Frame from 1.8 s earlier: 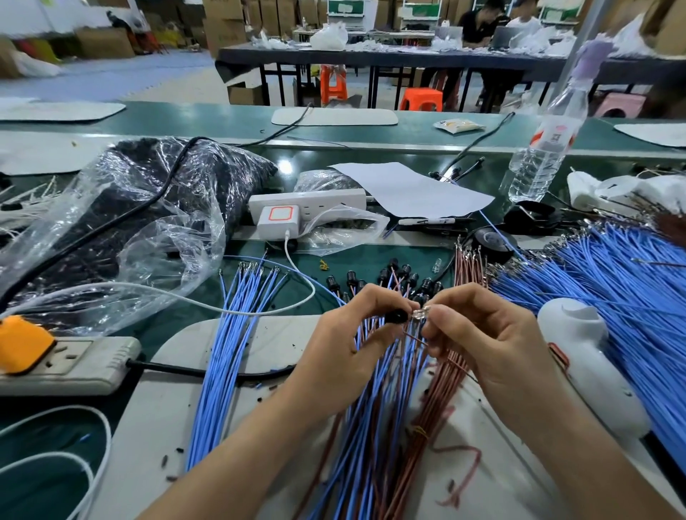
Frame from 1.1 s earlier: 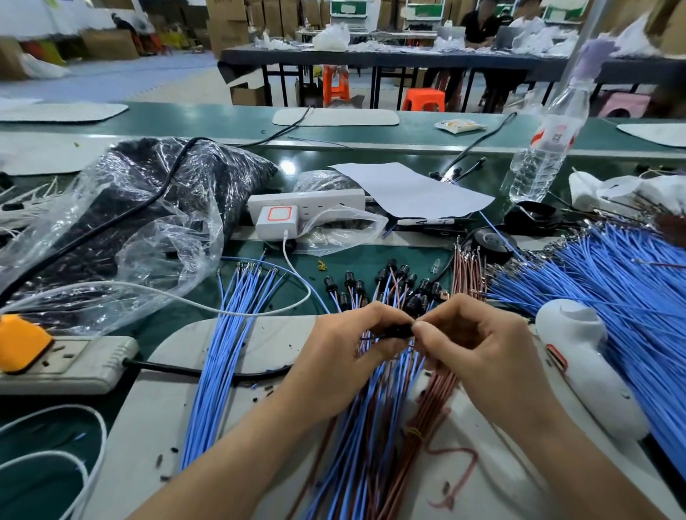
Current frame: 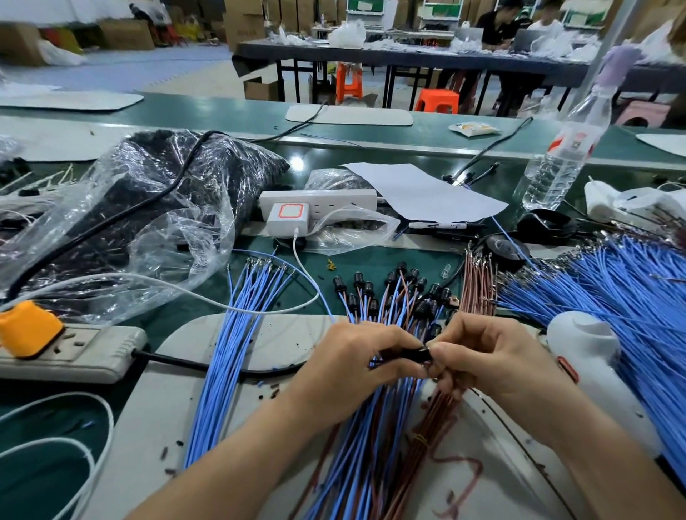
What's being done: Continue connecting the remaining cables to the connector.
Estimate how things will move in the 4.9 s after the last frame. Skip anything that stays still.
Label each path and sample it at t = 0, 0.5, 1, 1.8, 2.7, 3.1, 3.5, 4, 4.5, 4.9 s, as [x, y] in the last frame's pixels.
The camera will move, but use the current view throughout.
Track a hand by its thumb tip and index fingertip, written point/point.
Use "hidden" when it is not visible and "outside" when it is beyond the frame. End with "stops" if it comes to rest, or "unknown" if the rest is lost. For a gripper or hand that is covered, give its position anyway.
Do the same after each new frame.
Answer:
black socket connector with wires: [415, 355] [414, 348] [416, 342] [414, 345] [412, 329] [412, 331] [418, 338] [417, 344] [414, 341] [413, 337]
small clear bulb: hidden hidden hidden hidden [431, 325] hidden hidden hidden [424, 340] [427, 336]
left hand: [424, 366]/[423, 343] [423, 357]/[418, 350] [418, 347]/[424, 345] [415, 345]/[420, 348] [408, 337]/[428, 321] [409, 341]/[421, 320] [415, 346]/[425, 327] [414, 350]/[424, 338] [419, 347]/[421, 335] [419, 344]/[421, 331]
right hand: [429, 356]/[435, 358] [427, 347]/[424, 350] [434, 343]/[421, 339] [426, 350]/[417, 345] [441, 333]/[432, 324] [423, 340]/[427, 334] [434, 343]/[430, 339] [432, 350]/[429, 347] [426, 348]/[424, 346] [435, 336]/[433, 344]

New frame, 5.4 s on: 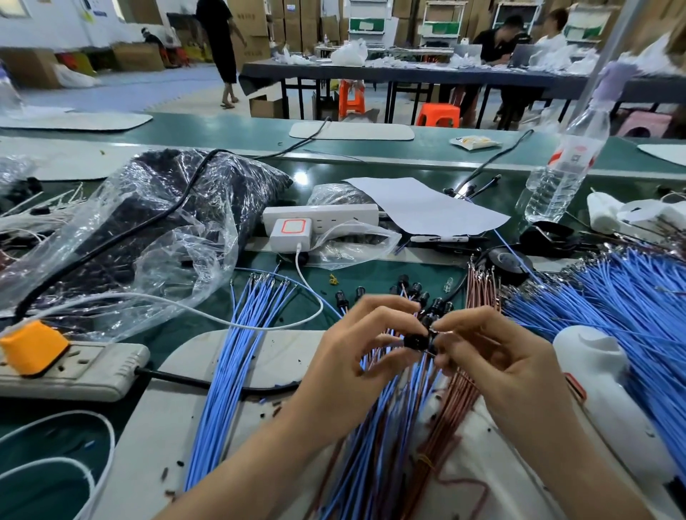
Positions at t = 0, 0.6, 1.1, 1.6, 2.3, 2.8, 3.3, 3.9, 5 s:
black socket connector with wires: [416, 342] [424, 346] [423, 342] [425, 344] [424, 348] [420, 348] [414, 339] [426, 347] [429, 351]
small clear bulb: [433, 335] hidden hidden hidden hidden hidden [435, 339] [422, 324] [427, 328]
left hand: [417, 346]/[426, 328] [432, 351]/[431, 327] [423, 349]/[423, 328] [425, 345]/[425, 326] [424, 348]/[423, 331] [422, 348]/[423, 330] [424, 345]/[423, 326] [410, 347]/[412, 340] [416, 350]/[422, 347]
right hand: [435, 342]/[434, 332] [414, 350]/[418, 339] [412, 352]/[408, 343] [423, 349]/[419, 340] [413, 359]/[415, 344] [404, 360]/[405, 347] [435, 338]/[425, 324] [412, 354]/[422, 329] [412, 354]/[425, 333]

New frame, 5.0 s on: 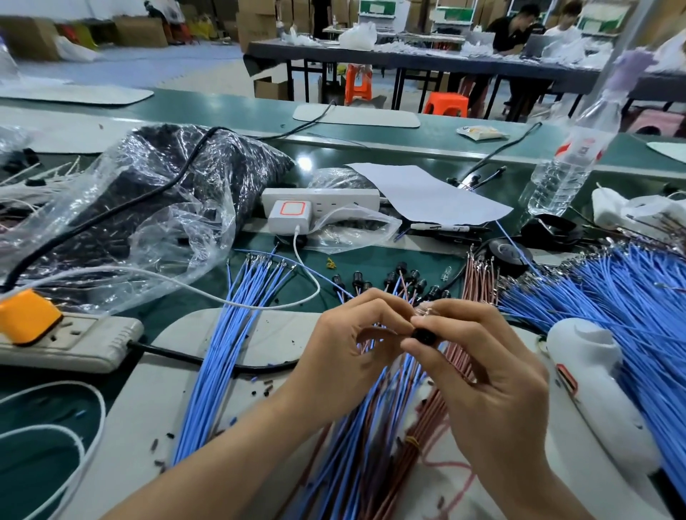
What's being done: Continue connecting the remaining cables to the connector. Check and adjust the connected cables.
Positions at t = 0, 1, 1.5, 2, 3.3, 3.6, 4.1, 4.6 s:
black socket connector with wires: [423, 336] [412, 329] [415, 332] [413, 338] [413, 350] [413, 350] [408, 339] [404, 323]
small clear bulb: [422, 312] [432, 331] [433, 329] [426, 334] hidden hidden [448, 318] [427, 324]
left hand: [410, 335]/[417, 331] [414, 334]/[426, 308] [416, 337]/[424, 310] [417, 346]/[422, 323] [411, 353]/[419, 352] [409, 349]/[419, 353] [404, 337]/[413, 345] [394, 335]/[421, 320]
right hand: [405, 337]/[420, 317] [437, 326]/[427, 325] [442, 326]/[441, 331] [419, 335]/[425, 335] [424, 359]/[414, 355] [424, 353]/[415, 357] [441, 325]/[447, 328] [441, 328]/[430, 320]

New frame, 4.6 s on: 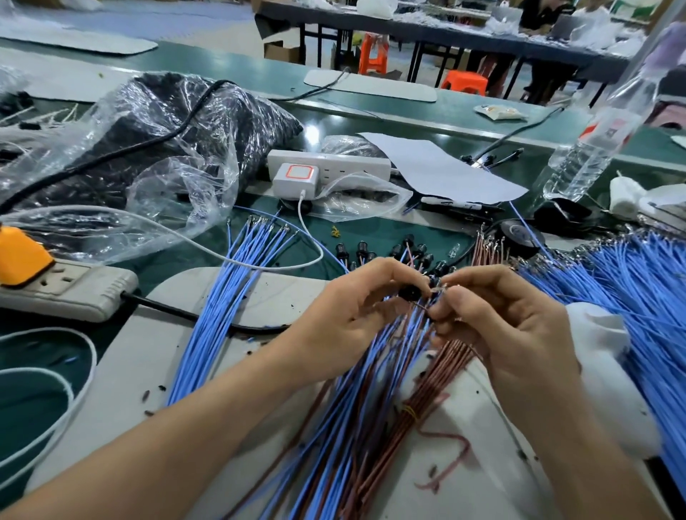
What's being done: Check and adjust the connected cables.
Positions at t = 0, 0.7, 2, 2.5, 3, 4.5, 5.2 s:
black socket connector with wires: [409, 293] [420, 309] [420, 310] [414, 298] [415, 301] [418, 332] [417, 299]
small clear bulb: [436, 292] hidden [430, 309] [436, 290] [429, 297] hidden [459, 285]
left hand: [397, 305]/[428, 290] [416, 318]/[424, 305] [411, 312]/[422, 299] [401, 300]/[421, 289] [409, 302]/[422, 292] [419, 330]/[412, 335] [417, 305]/[420, 296]
right hand: [451, 297]/[440, 287] [432, 311]/[429, 317] [438, 318]/[429, 306] [447, 297]/[440, 282] [424, 301]/[432, 290] [423, 339]/[427, 340] [474, 291]/[464, 282]

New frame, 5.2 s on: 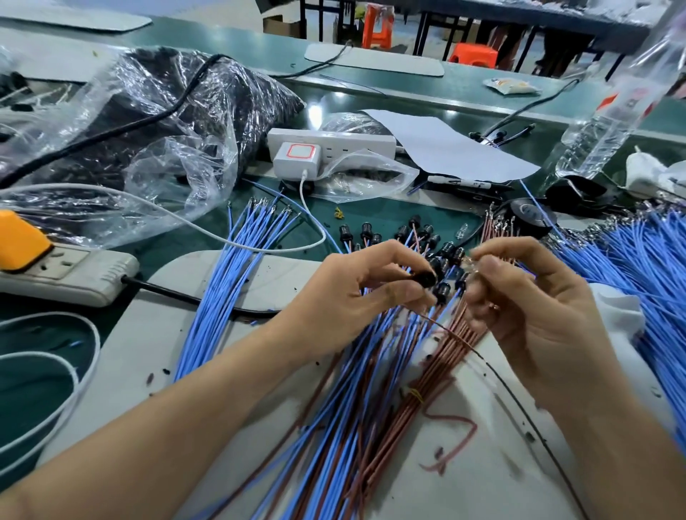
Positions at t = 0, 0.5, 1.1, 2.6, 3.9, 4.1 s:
black socket connector with wires: [424, 280] [423, 277] [426, 293] [419, 294] [416, 285] [417, 287]
small clear bulb: [468, 265] [441, 275] [438, 289] hidden [433, 280] [433, 280]
left hand: [424, 286]/[428, 276] [415, 279]/[431, 259] [425, 296]/[429, 283] [418, 310]/[426, 294] [417, 291]/[422, 277] [422, 294]/[424, 278]
right hand: [485, 270]/[473, 261] [448, 279]/[441, 274] [446, 291]/[436, 292] [432, 299]/[429, 299] [442, 286]/[431, 278] [442, 285]/[433, 279]

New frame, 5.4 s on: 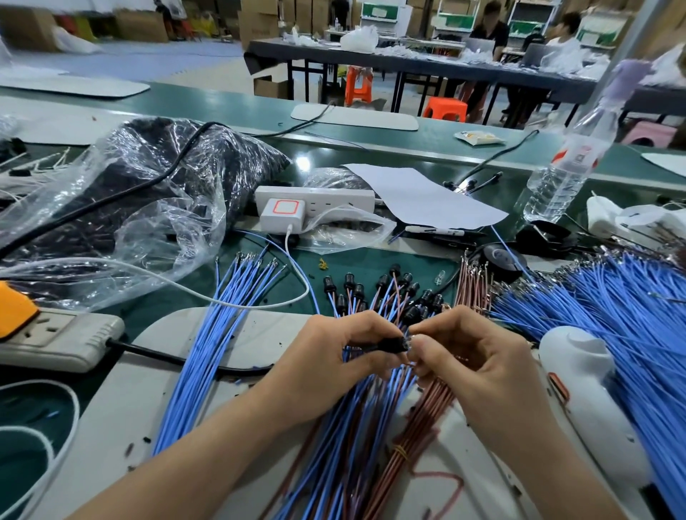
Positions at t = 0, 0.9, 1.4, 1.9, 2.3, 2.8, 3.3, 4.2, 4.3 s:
black socket connector with wires: [393, 345] [398, 356] [403, 355] [399, 360] [399, 350] [407, 347] [407, 344] [396, 332] [396, 332]
small clear bulb: [408, 344] hidden hidden hidden hidden [420, 346] [417, 345] [414, 324] [408, 333]
left hand: [398, 358]/[405, 341] [404, 373]/[404, 362] [404, 359]/[403, 361] [401, 365]/[403, 364] [405, 357]/[407, 364] [414, 355]/[424, 344] [414, 347]/[425, 336] [399, 341]/[413, 316] [398, 343]/[411, 318]
right hand: [407, 344]/[410, 342] [404, 359]/[403, 362] [408, 350]/[407, 352] [407, 363]/[400, 364] [407, 356]/[396, 356] [434, 348]/[379, 333] [428, 344]/[389, 340] [419, 330]/[423, 318] [415, 333]/[416, 327]

